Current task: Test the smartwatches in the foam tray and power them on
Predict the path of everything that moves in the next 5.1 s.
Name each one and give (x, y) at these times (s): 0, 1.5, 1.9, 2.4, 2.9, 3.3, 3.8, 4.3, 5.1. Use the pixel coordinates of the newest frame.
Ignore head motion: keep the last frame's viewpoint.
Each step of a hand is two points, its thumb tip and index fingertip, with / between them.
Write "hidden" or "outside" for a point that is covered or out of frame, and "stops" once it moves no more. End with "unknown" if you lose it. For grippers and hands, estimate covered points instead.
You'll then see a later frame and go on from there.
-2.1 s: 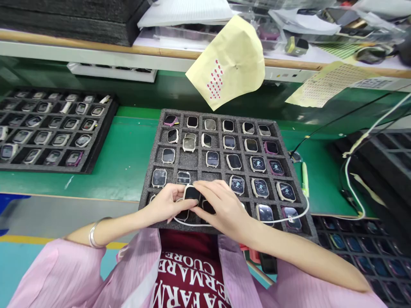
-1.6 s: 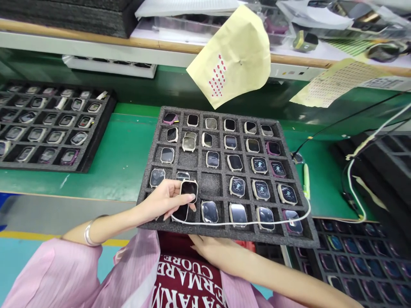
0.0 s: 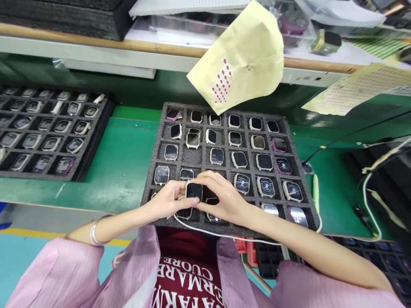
black charging dock with white cable: hidden (192, 188) (175, 190) (174, 184) hidden hidden hidden hidden (157, 197)
silver smartwatch: (194, 192) (210, 186) (214, 180) (211, 177) stops
silver smartwatch: (187, 175) (187, 175) (187, 175) (187, 178) (170, 189) (169, 192) (171, 193) (172, 194) (189, 178)
left hand: (205, 200)/(199, 199) (203, 205)/(203, 196) (184, 203)/(183, 198) (183, 207)/(183, 195) (180, 194)/(174, 198) (180, 195)/(176, 201) (179, 197)/(179, 198) (181, 198)/(180, 201) (166, 211)/(169, 200)
right hand: (194, 201)/(191, 184) (205, 197)/(203, 178) (200, 185)/(198, 172) (185, 187)/(183, 172) (171, 198)/(165, 182) (172, 202)/(165, 182) (172, 204)/(166, 183) (173, 204)/(168, 183) (184, 185)/(182, 168)

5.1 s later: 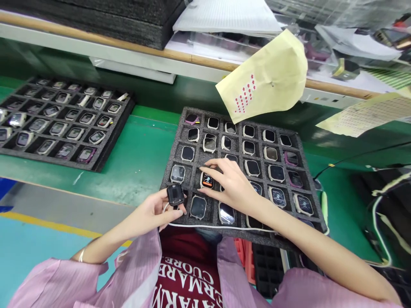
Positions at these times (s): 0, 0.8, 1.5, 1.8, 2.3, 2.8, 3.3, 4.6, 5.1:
black charging dock with white cable: (175, 195) (173, 188) hidden hidden hidden hidden hidden (160, 203) (155, 203)
silver smartwatch: (178, 174) (181, 194) (179, 192) (177, 196) (176, 197) (177, 198) (177, 198) (183, 175) (180, 173)
left hand: (185, 209)/(186, 200) (186, 209)/(185, 194) (187, 197)/(182, 199) (184, 199)/(180, 200) (185, 200)/(181, 200) (184, 202)/(183, 202) (184, 202)/(182, 203) (165, 210)/(170, 204) (161, 220)/(165, 203)
right hand: (200, 187)/(198, 171) (185, 202)/(178, 188) (181, 201)/(173, 187) (180, 202)/(172, 187) (179, 205)/(171, 188) (178, 207)/(173, 190) (178, 207)/(174, 192) (181, 183)/(181, 171) (179, 193)/(178, 186)

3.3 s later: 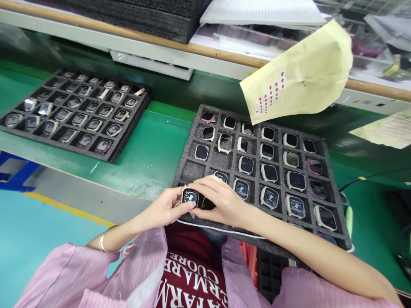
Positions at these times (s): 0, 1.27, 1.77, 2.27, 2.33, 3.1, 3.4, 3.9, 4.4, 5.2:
black charging dock with white cable: hidden (173, 201) (169, 200) (172, 198) (174, 200) hidden hidden hidden hidden (195, 199)
silver smartwatch: (189, 198) (196, 174) stops
left hand: (198, 202)/(194, 203) (179, 209)/(183, 203) (175, 218)/(179, 201) (188, 219)/(186, 209) (190, 214)/(186, 209) (178, 219)/(184, 208) (189, 211)/(185, 212) (190, 213)/(188, 211) (191, 213)/(192, 207) (206, 217)/(202, 206)
right hand: (191, 207)/(188, 191) (194, 183)/(195, 170) (191, 192)/(190, 185) (190, 212)/(181, 197) (188, 215)/(180, 196) (186, 206)/(176, 194) (184, 215)/(179, 196) (183, 219)/(180, 198) (185, 215)/(183, 197) (211, 212)/(215, 201)

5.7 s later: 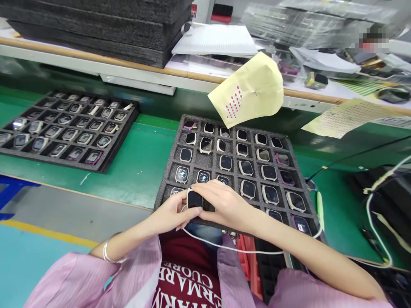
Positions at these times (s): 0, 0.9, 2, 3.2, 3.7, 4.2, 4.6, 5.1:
silver smartwatch: hidden hidden hidden (221, 201) (215, 205) stops
left hand: (203, 205)/(198, 204) (203, 203)/(196, 207) (202, 207)/(201, 208) (227, 220)/(217, 203) (225, 210)/(218, 211) (221, 211)/(217, 210) (222, 212)/(218, 211) (222, 213)/(220, 209)
right hand: (193, 208)/(189, 194) (192, 212)/(190, 195) (193, 219)/(190, 197) (223, 212)/(222, 194) (215, 214)/(210, 198) (214, 216)/(211, 198) stops

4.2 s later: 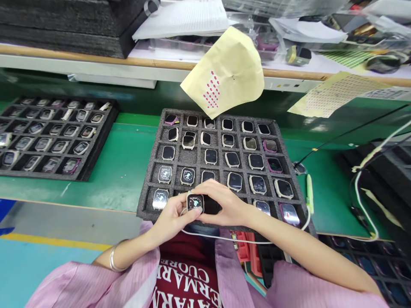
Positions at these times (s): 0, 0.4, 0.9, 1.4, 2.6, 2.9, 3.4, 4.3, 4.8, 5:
silver smartwatch: hidden hidden hidden hidden (229, 211) (227, 213) (230, 214) (230, 215) (230, 216) (248, 211)
left hand: (202, 208)/(200, 207) (204, 209)/(201, 208) (204, 210)/(204, 205) (207, 215)/(204, 205) (236, 222)/(233, 207) (233, 219)/(233, 215) (237, 221)/(229, 221) (237, 224)/(232, 221) (236, 223)/(233, 219) (237, 220)/(230, 209)
right hand: (196, 214)/(191, 196) (196, 215)/(191, 197) (197, 216)/(192, 198) (202, 219)/(199, 198) (227, 221)/(224, 204) (223, 223)/(222, 203) (222, 224)/(225, 205) (223, 228)/(226, 207) (224, 226)/(227, 207) (236, 224)/(239, 201)

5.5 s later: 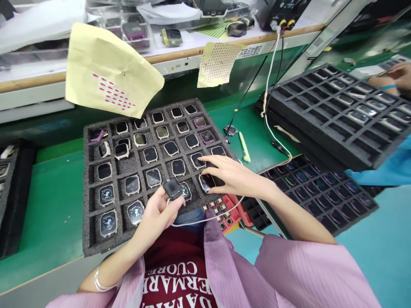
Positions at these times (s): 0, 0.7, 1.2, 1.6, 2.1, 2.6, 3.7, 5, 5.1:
black charging dock with white cable: (172, 188) hidden hidden hidden hidden hidden hidden (195, 192) hidden
silver smartwatch: (207, 181) (193, 192) (198, 190) (200, 190) (199, 190) (195, 192) (194, 193) hidden hidden
purple smartwatch: (227, 172) (227, 172) (227, 172) (227, 172) (229, 172) (227, 172) (227, 171) (207, 193) (200, 192)
left hand: (183, 195)/(183, 192) (202, 194)/(198, 196) (200, 193)/(198, 202) (201, 194)/(199, 203) (200, 195)/(198, 201) (199, 194)/(196, 202) (202, 198)/(202, 196) (211, 210)/(208, 194) (211, 206)/(207, 192)
right hand: (210, 190)/(203, 176) (192, 202)/(185, 187) (241, 165)/(239, 155) (235, 169)/(231, 160) (225, 178)/(233, 173) (226, 177)/(229, 172) (205, 205)/(188, 183) (207, 205)/(202, 184) (200, 204)/(195, 185)

